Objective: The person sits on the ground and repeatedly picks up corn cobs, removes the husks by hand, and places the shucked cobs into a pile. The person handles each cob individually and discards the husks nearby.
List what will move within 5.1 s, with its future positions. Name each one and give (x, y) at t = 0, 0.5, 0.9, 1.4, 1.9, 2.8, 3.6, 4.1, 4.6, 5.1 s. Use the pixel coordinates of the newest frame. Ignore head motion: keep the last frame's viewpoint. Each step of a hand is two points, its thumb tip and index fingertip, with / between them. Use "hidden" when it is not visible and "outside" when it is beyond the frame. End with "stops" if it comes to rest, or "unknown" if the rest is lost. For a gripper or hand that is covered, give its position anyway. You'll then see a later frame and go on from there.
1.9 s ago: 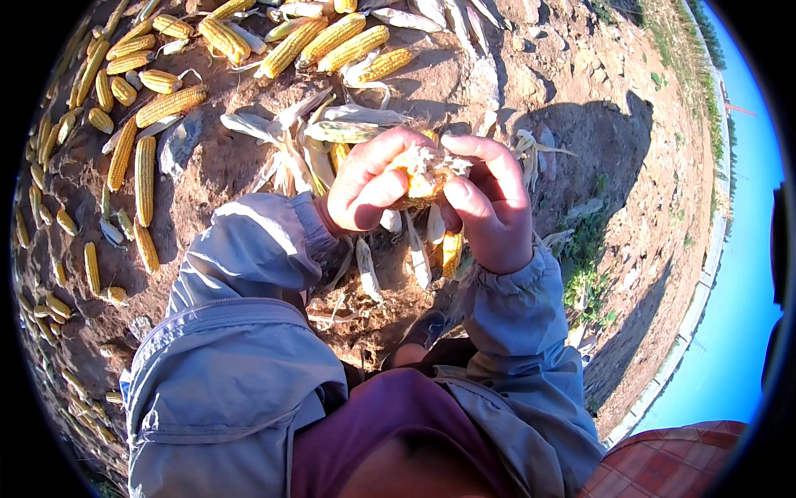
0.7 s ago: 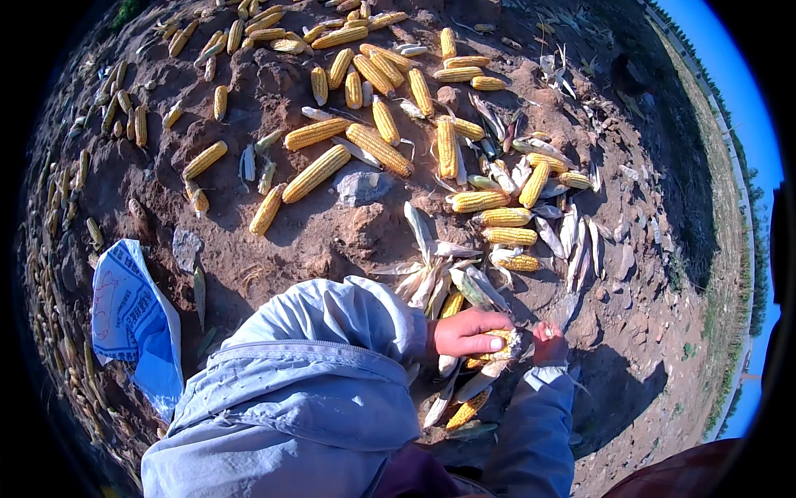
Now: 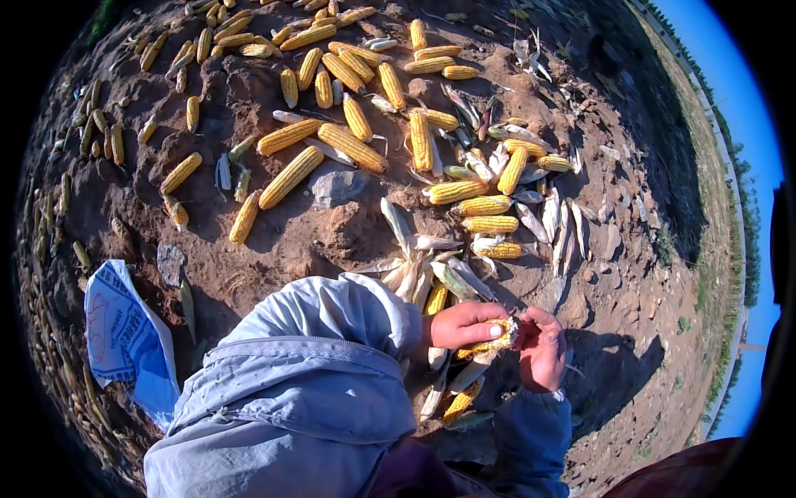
yellow corn cob with ragged end: (493, 335) (501, 353) (505, 356) (495, 367) (489, 363) (358, 162) hidden hidden hidden hidden
small orange-yellow corn cob: (463, 400) (463, 400) (463, 400) (463, 400) (463, 400) (463, 400) (463, 400) (463, 400) (463, 400) (479, 392)
left hand: (498, 333)/(506, 330) (509, 352)/(514, 346) (499, 346)/(519, 349) (482, 365)/(508, 353) (475, 389)/(508, 350) (339, 159)/(362, 160) (460, 289)/(459, 283) (474, 358)/(480, 359) (465, 369)/(466, 369) (474, 331)/(478, 331)
right hand: (553, 335)/(535, 314) (523, 359)/(527, 343) (526, 367)/(527, 350) (510, 384)/(519, 363) (496, 385)/(512, 359) (506, 359)/(507, 346) (501, 397)/(496, 394) (492, 401)/(495, 394) (462, 400)/(478, 397) (475, 389)/(474, 389)

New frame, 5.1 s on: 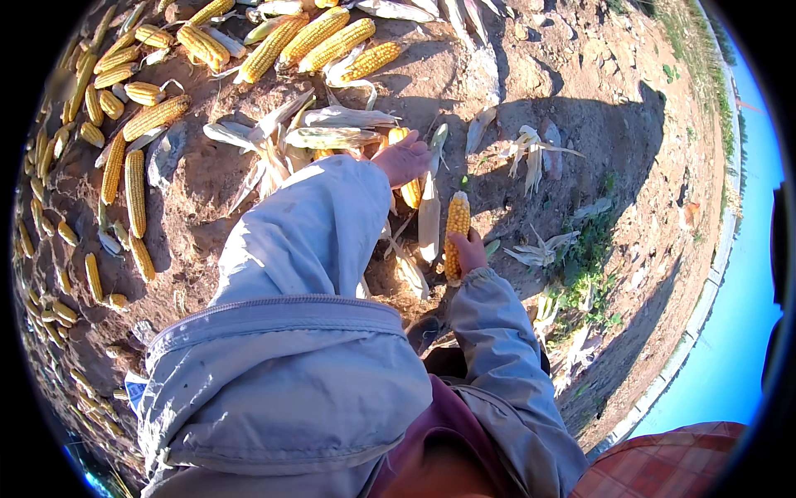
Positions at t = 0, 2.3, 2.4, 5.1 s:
white and blue printed sack: (134, 391) (156, 350) (159, 347) (220, 320)
left hand: (408, 167)/(414, 163) (224, 232)/(227, 220) (237, 224)/(240, 213) unknown
right hand: (452, 233)/(454, 230) (414, 226)/(418, 215) (414, 227)/(417, 216) (398, 294)/(389, 281)

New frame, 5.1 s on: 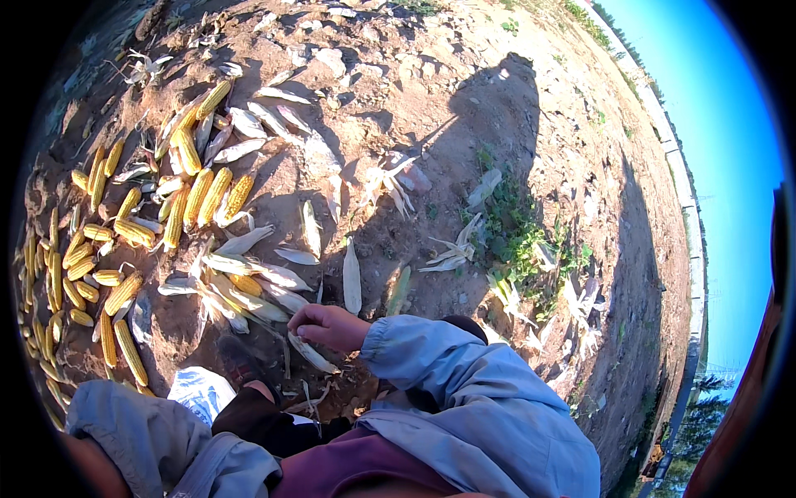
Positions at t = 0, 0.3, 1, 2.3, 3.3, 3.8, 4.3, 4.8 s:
large ear of corn: (352, 276) (352, 276) (352, 276) (432, 226) (343, 179) (376, 226) (395, 251) (380, 234)
bunch of long pale husk leaves: hidden hidden hidden hidden (369, 254) (342, 301) (358, 288) (419, 242)
right hand: (301, 332)/(294, 327) (306, 318)/(298, 313) (353, 281)/(371, 262) (456, 214)/(444, 210) (399, 266)/(392, 274) (436, 210)/(416, 192) (440, 207)/(408, 218) (459, 213)/(410, 211)

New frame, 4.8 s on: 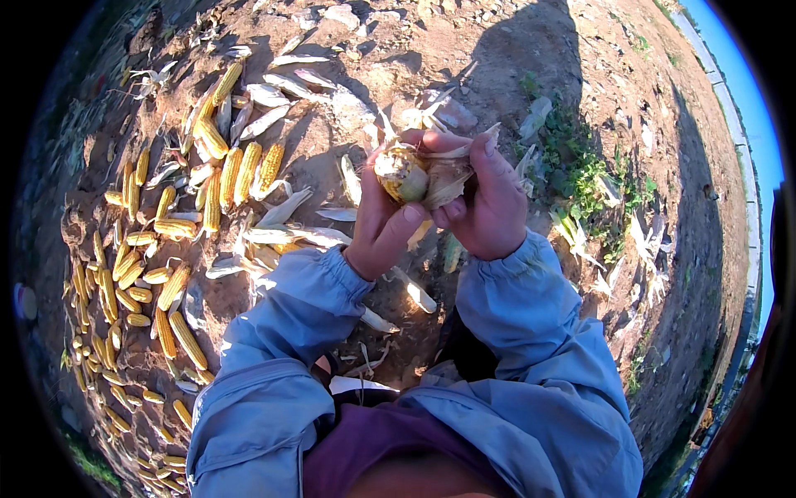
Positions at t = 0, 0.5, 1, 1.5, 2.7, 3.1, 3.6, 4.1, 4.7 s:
large ear of corn: (402, 173) (381, 181) (390, 179) (325, 132) (371, 149) (369, 154) (382, 192) (379, 193) (155, 391)
bunch of long pale husk leaves: (448, 177) (440, 183) (436, 203) (370, 181) (409, 207) (376, 236) (392, 253) (423, 161) (395, 171)
left hand: (414, 204)/(412, 144) (410, 213)/(418, 161) (392, 219)/(377, 142) (311, 125)/(296, 108) (332, 125)/(341, 118) (313, 123)/(323, 108) (378, 162)/(383, 155) (370, 168)/(390, 171) (149, 396)/(155, 390)
right hand: (493, 134)/(430, 140) (493, 150)/(408, 155) (487, 135)/(460, 160) (436, 147)/(453, 114) (442, 146)/(440, 150) (374, 209)/(374, 189) (379, 245)/(389, 233) (429, 145)/(421, 142) (425, 192)/(429, 174)

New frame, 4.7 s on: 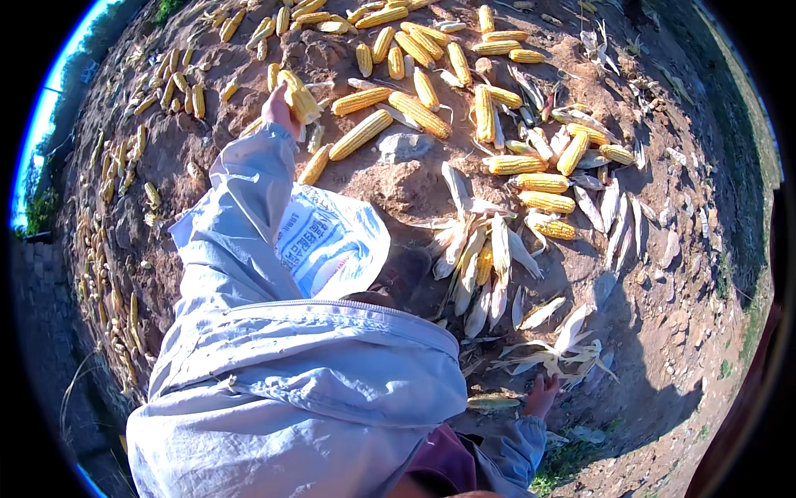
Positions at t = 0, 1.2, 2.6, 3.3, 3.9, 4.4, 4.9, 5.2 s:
thin ear of corn with sparse kernels: (444, 375) (444, 375) (482, 355) (469, 343) (473, 332) (479, 314) (485, 330) (490, 312)
left hand: (294, 93)/(302, 99) (472, 325)/(475, 325) (490, 347)/(503, 341) (502, 339)/(500, 333) (506, 325)/(505, 326) (511, 307)/(513, 310) (507, 310)/(511, 310) (530, 268)/(531, 272)
right hand: (540, 378)/(552, 375) (448, 374)/(467, 378) (515, 360)/(515, 352) (506, 342)/(506, 341) (506, 329)/(508, 332) (511, 312)/(512, 314) (520, 321)/(518, 321) (537, 314)/(537, 306)

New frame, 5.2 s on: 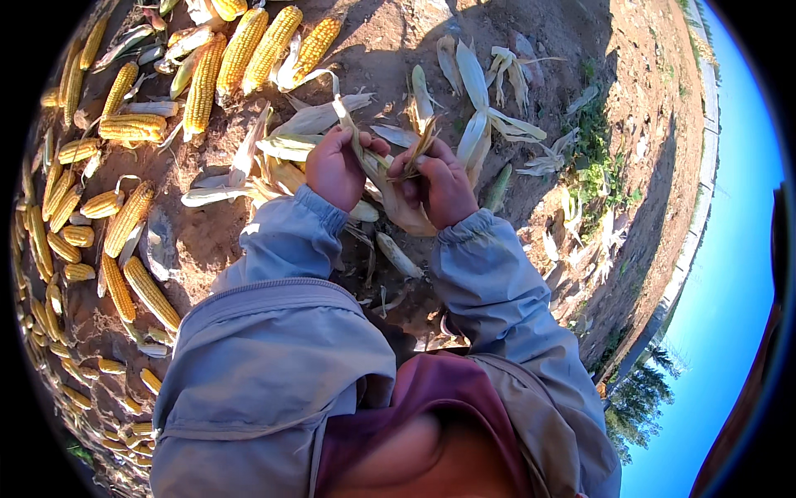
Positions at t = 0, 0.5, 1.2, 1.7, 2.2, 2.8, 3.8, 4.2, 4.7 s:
thin ear of corn with sparse kernels: (388, 184) (280, 96) (389, 147) (418, 127) (411, 123) (370, 155) (328, 137) (352, 150) (329, 135)
small yellowish husk piece: (419, 152) (423, 282) hidden hidden hidden hidden hidden hidden hidden
left hand: (351, 129)/(357, 131) (219, 68)/(216, 79) (300, 70)/(342, 90) (418, 154)/(428, 160) (325, 113)/(356, 94) (276, 112)/(308, 129) (181, 145)/(213, 132) (251, 144)/(285, 143) (154, 308)/(159, 289)
right hand: (425, 158)/(414, 153) (458, 259)/(451, 261) (392, 240)/(389, 204) (388, 230)/(391, 184) (393, 196)/(406, 159) (469, 128)/(428, 168) (354, 227)/(361, 143) (379, 201)/(382, 165) (398, 216)/(402, 190)

